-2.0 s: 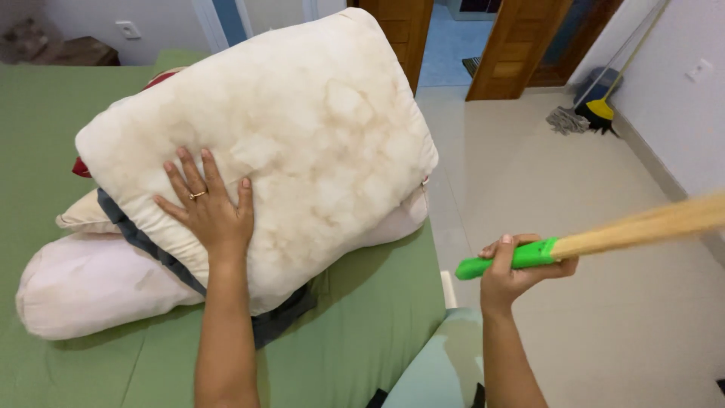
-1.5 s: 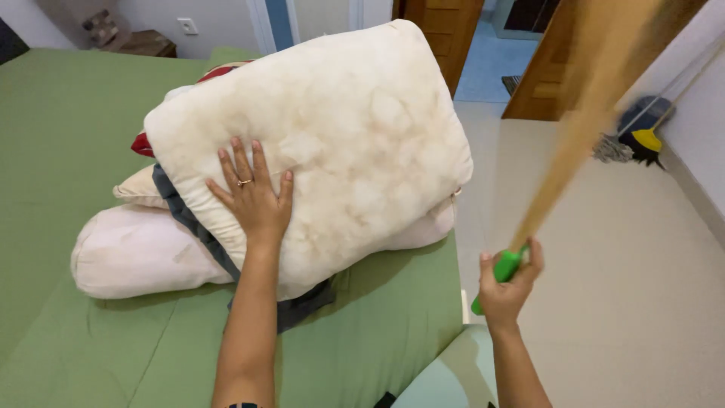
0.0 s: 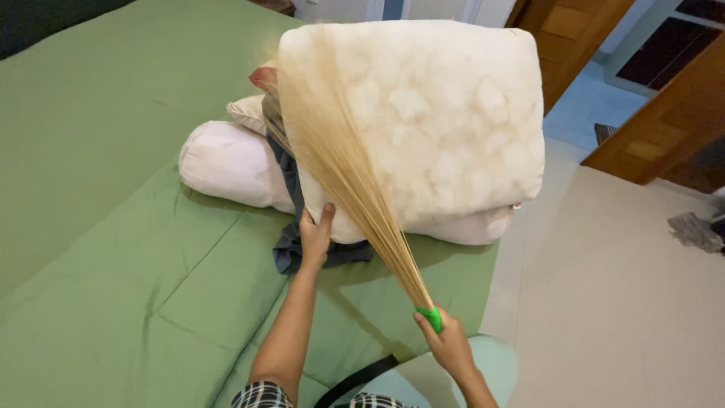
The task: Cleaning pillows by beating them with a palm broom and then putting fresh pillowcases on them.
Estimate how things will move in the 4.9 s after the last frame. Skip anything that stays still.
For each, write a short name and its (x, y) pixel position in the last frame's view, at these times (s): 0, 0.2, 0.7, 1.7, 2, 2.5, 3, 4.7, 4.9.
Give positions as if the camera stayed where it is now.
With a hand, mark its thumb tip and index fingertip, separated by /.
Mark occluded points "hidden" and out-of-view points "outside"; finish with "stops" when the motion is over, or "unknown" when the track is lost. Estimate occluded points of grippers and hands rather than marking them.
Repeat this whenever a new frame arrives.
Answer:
stained white pillow: (417, 125) (409, 127) (394, 131) (412, 126) (419, 124) (425, 115) (405, 122) (374, 16) (428, 110)
palm broom with green handle: (362, 204) (564, 192) (535, 199) (599, 221) (431, 183) (397, 160) (485, 164) (629, 257) (623, 238)
left hand: (333, 207)/(325, 197) (334, 206)/(326, 197) (325, 206)/(322, 199) (369, 157)/(350, 127) (370, 160)/(351, 129) (366, 163)/(348, 134) (366, 165)/(349, 135) (412, 10)/(425, 9) (408, 178)/(401, 150)
right hand: (418, 316)/(423, 321) (463, 292)/(460, 292) (435, 303)/(433, 305) (531, 292)/(523, 295) (484, 291)/(496, 290) (483, 286)/(496, 285) (500, 292)/(508, 294) (559, 332)/(551, 335) (550, 328)/(539, 327)

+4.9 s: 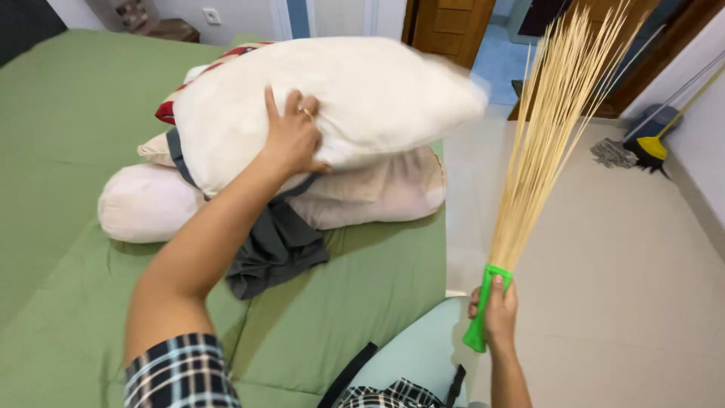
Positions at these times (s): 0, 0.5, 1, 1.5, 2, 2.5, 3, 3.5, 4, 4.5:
stained white pillow: (323, 104) (317, 122) (318, 125) (319, 118) (314, 120) (316, 135) (322, 132) (316, 123) (322, 130) (327, 133)
palm broom with green handle: (532, 176) (503, 131) (476, 156) (494, 189) (482, 203) (464, 191) (330, 210) (241, 253) (325, 195) (264, 198)
left hand: (325, 175)/(310, 149) (306, 110)/(275, 83) (299, 138)/(267, 109) (302, 138)/(271, 109) (301, 138)/(268, 109) (264, 189)/(212, 158) (243, 235)/(236, 225) (213, 242)/(229, 220) (225, 234)/(240, 222) (237, 234)/(213, 226)
right hand: (496, 276)/(488, 279) (446, 247)/(448, 245) (471, 230)/(476, 232) (486, 237)/(490, 245) (471, 251)/(470, 262) (456, 256)/(456, 264) (370, 303)/(374, 308) (358, 320)/(368, 317) (387, 283)/(388, 285) (344, 289)/(353, 288)

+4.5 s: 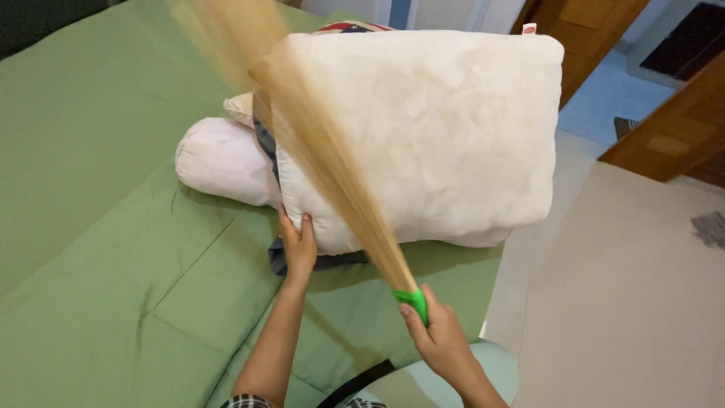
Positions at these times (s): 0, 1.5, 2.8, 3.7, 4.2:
stained white pillow: (417, 136) (419, 129) (422, 144) (415, 165) (423, 159)
palm broom with green handle: (346, 193) (417, 181) (707, 227) (611, 161) (655, 187)
left hand: (305, 215)/(284, 201) (347, 184)/(322, 155) (328, 111)/(307, 97) (312, 156)/(295, 148) (310, 161)/(295, 154)
right hand: (403, 306)/(411, 307) (470, 283)/(482, 288) (580, 298)/(577, 297) (558, 280)/(602, 255) (546, 288)/(597, 275)

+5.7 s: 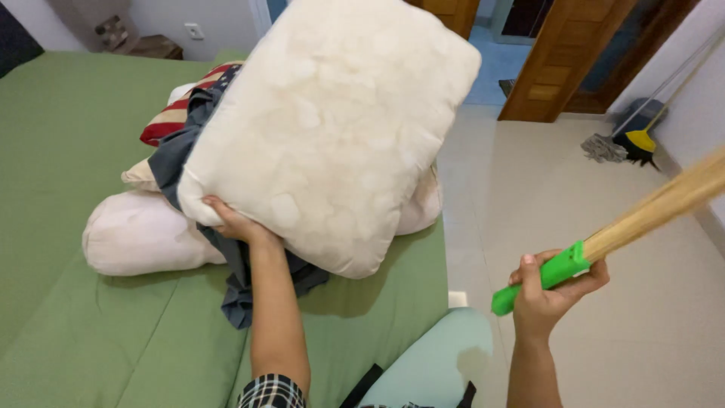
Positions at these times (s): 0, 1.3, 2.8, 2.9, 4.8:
stained white pillow: (328, 130) (330, 162) (343, 150) (342, 151) hidden
palm broom with green handle: (634, 223) (301, 228) (447, 196) (467, 189) (552, 207)
left hand: (205, 198)/(211, 191) (145, 230)/(160, 222) (296, 155)/(273, 129) (296, 156)/(272, 130) unknown
right hand: (519, 257)/(574, 240) (375, 335)/(377, 300) (456, 251)/(471, 232) (455, 255)/(464, 239) (507, 301)/(532, 287)

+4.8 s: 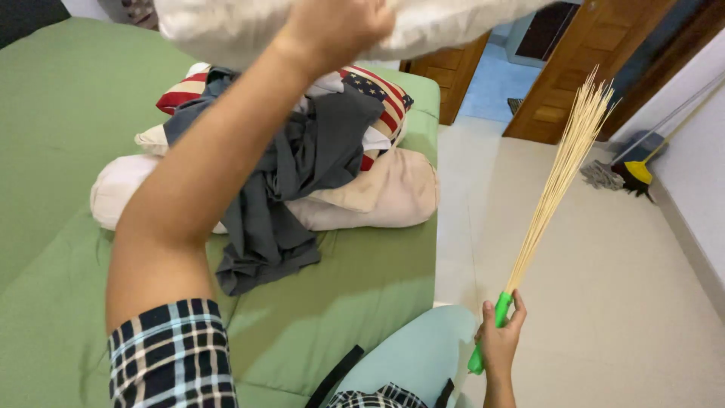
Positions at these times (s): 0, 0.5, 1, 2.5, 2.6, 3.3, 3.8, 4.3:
stained white pillow: hidden (354, 120) (358, 135) (340, 128) (341, 127) (330, 152) (383, 215) (382, 207)
palm broom with green handle: (544, 215) (439, 207) (318, 201) (482, 160) (401, 175) (472, 220) (457, 191) (433, 230)
right hand: (490, 304)/(516, 293) (452, 291)/(471, 264) (365, 296)/(370, 255) (451, 267)/(475, 245) (445, 280)/(464, 260) (459, 289)/(474, 277) (450, 270)/(468, 254) (405, 299)/(427, 284)

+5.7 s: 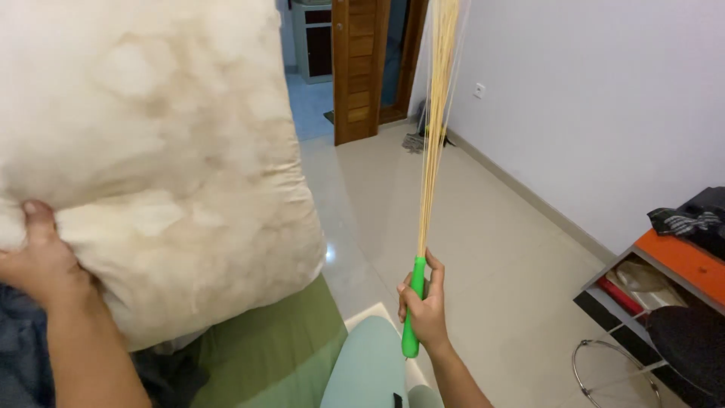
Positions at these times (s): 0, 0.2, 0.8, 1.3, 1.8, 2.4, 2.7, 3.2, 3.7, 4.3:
stained white pillow: (153, 159) (153, 203) (163, 215) (161, 208) (157, 205) (167, 208) (151, 217) (154, 210) (178, 214) (170, 215)
palm broom with green handle: (431, 176) (437, 157) (299, 163) (289, 154) (326, 176) (190, 320) (316, 185) (354, 144) (307, 163) (333, 165)
left hand: (43, 203)/(26, 202) (80, 241)/(60, 243) (94, 263)/(76, 273) (90, 281)/(82, 295) (112, 318)/(88, 322) (121, 348)/(121, 340) (95, 344)/(51, 345) (183, 288)/(144, 272) (190, 295)/(158, 277) (143, 271)/(63, 287)
right hand: (402, 286)/(424, 251) (373, 270)/(399, 242) (292, 290)/(301, 256) (278, 296)/(290, 263) (289, 307)/(294, 311) (271, 375)/(278, 377) (302, 309)/(304, 310) (333, 227)/(343, 217) (314, 235)/(319, 237) (331, 287)/(334, 288)

